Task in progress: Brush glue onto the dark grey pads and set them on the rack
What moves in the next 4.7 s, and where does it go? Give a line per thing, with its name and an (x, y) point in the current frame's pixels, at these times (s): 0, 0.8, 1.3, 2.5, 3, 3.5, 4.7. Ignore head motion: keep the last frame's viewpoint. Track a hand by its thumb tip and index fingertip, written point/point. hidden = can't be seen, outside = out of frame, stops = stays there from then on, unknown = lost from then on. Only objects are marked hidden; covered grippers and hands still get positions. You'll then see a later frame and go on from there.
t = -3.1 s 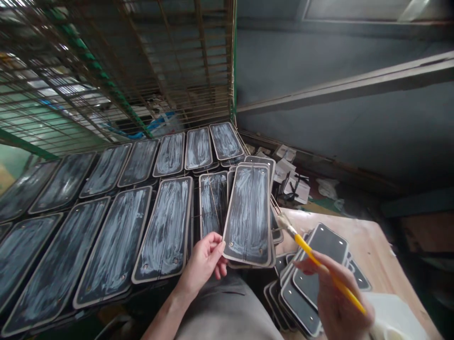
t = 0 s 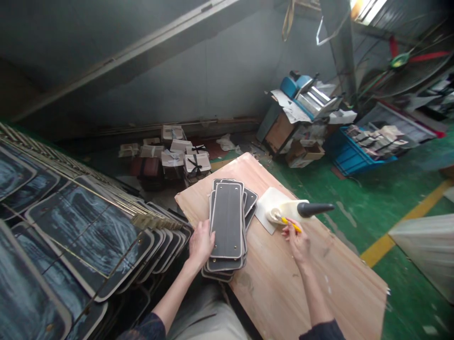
yellow-handled glue brush: (287, 221) (278, 225) (288, 224) (246, 202) (239, 216) (235, 236) (222, 207)
left hand: (212, 231)/(211, 223) (215, 242)/(207, 247) (220, 241)/(211, 245) (215, 247)/(211, 249) (213, 249)/(210, 249) stops
right hand: (291, 223)/(288, 218) (280, 229)/(276, 224) (289, 224)/(292, 224) (248, 207)/(246, 202) (240, 215)/(237, 212) (238, 235)/(237, 236) (224, 206)/(224, 206)

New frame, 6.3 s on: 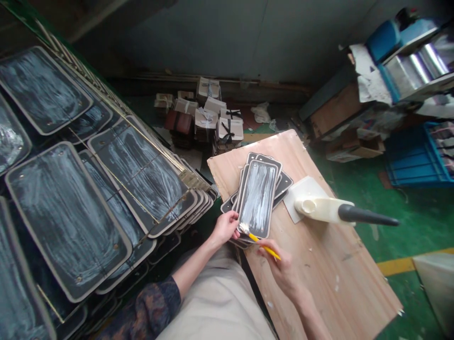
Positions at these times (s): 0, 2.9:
yellow-handled glue brush: (260, 243) (186, 149)
dark grey pad: (258, 198) (149, 172)
left hand: (240, 223)/(241, 219) (135, 276)/(146, 259)
right hand: (266, 251)/(261, 246) (179, 158)/(170, 145)

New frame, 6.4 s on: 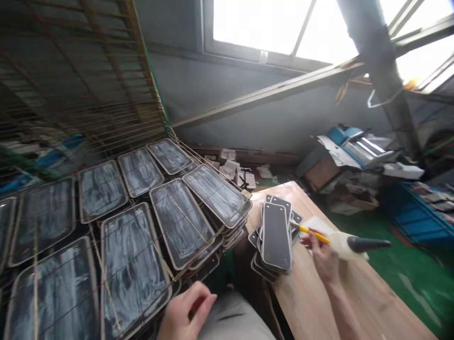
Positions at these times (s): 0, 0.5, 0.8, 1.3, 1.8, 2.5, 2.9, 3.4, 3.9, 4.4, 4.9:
yellow-handled glue brush: (309, 232) (294, 211) (292, 216) (298, 251) (288, 209) (286, 245) (284, 232) (280, 205) (282, 206) (281, 230) (279, 225)
left hand: (210, 299)/(205, 312) (269, 252)/(264, 259) (268, 253)/(268, 261) (267, 252)/(271, 264) (271, 252)/(266, 258) (265, 256)/(267, 259) stops
right hand: (311, 233)/(308, 230) (294, 212)/(290, 210) (293, 219)/(289, 218) (301, 251)/(297, 254) (290, 210)/(287, 209) (289, 244)/(285, 247) (287, 227)/(283, 229) (284, 201)/(281, 203) (286, 205)/(282, 206) (286, 233)/(282, 233) (282, 229)/(279, 227)

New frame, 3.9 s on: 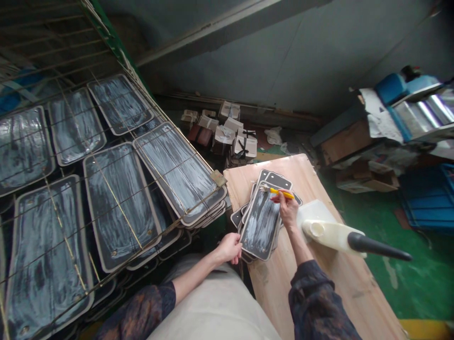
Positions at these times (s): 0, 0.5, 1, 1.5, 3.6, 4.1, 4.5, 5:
yellow-handled glue brush: (278, 192) (267, 224) (267, 217) (286, 256) hidden (303, 241) (339, 248) (332, 238)
dark grey pad: (262, 221) (262, 219) (263, 218) (265, 218) (123, 94) (119, 100) stops
left hand: (242, 246)/(241, 249) (242, 247)/(242, 250) (243, 248)/(243, 249) (246, 249)/(245, 252) (111, 109)/(111, 107) unknown
right hand: (283, 193)/(278, 191) (272, 229)/(268, 227) (269, 223)/(267, 219) (292, 260)/(288, 256) unknown

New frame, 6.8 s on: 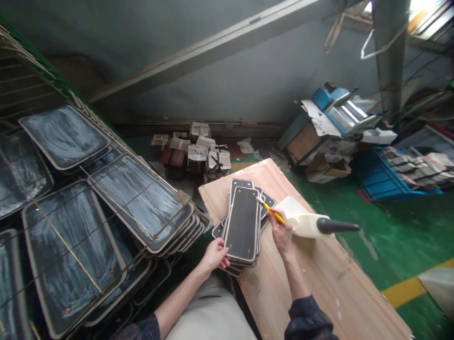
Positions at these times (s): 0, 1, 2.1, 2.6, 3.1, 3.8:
yellow-handled glue brush: (270, 210) (254, 246) (248, 195) (241, 233) (256, 235) (262, 211)
right hand: (273, 215)/(272, 211) (256, 246)/(253, 246) (247, 197)/(245, 196) (243, 236)/(239, 235) (256, 241)/(254, 237) (263, 214)/(261, 211)

